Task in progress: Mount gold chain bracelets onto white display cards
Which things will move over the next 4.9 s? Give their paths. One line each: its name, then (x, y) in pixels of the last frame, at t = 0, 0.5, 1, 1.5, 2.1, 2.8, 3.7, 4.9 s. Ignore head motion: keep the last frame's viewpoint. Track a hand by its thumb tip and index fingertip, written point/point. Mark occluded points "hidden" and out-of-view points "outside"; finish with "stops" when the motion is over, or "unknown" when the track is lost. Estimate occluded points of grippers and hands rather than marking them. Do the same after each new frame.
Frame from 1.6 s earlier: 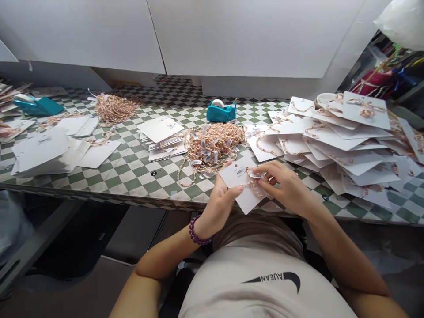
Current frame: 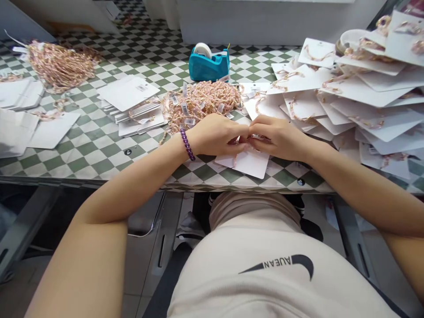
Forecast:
gold chain bracelet: (243, 148) (244, 147) (244, 147) (243, 145) (243, 146) (244, 147) (254, 145) (250, 148)
left hand: (246, 144)/(242, 142) (243, 145)/(235, 143) (236, 142)/(234, 141) (234, 139)/(232, 141) (230, 139)/(235, 132) (236, 142)/(240, 130) (249, 135)/(237, 140) (239, 130)/(224, 131)
right hand: (249, 142)/(244, 140) (251, 141)/(243, 139) (250, 142)/(242, 141) (250, 142)/(243, 140) (249, 142)/(242, 138) (250, 142)/(243, 137) (258, 125)/(253, 123) (252, 154)/(255, 145)

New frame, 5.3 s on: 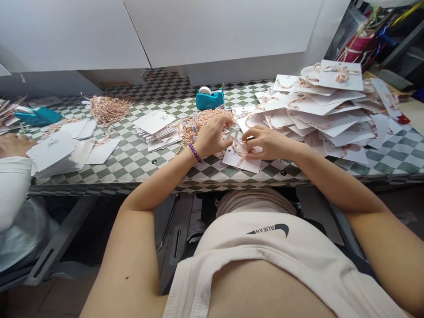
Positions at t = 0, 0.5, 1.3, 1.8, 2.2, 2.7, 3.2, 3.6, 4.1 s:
left hand: (231, 137)/(231, 130) (243, 161)/(255, 121) (240, 141)/(244, 141) (240, 144)/(240, 143) (245, 152)/(240, 152) (244, 160)/(245, 144) (242, 158)/(241, 150) (240, 153)/(240, 151) (234, 149)/(236, 145)

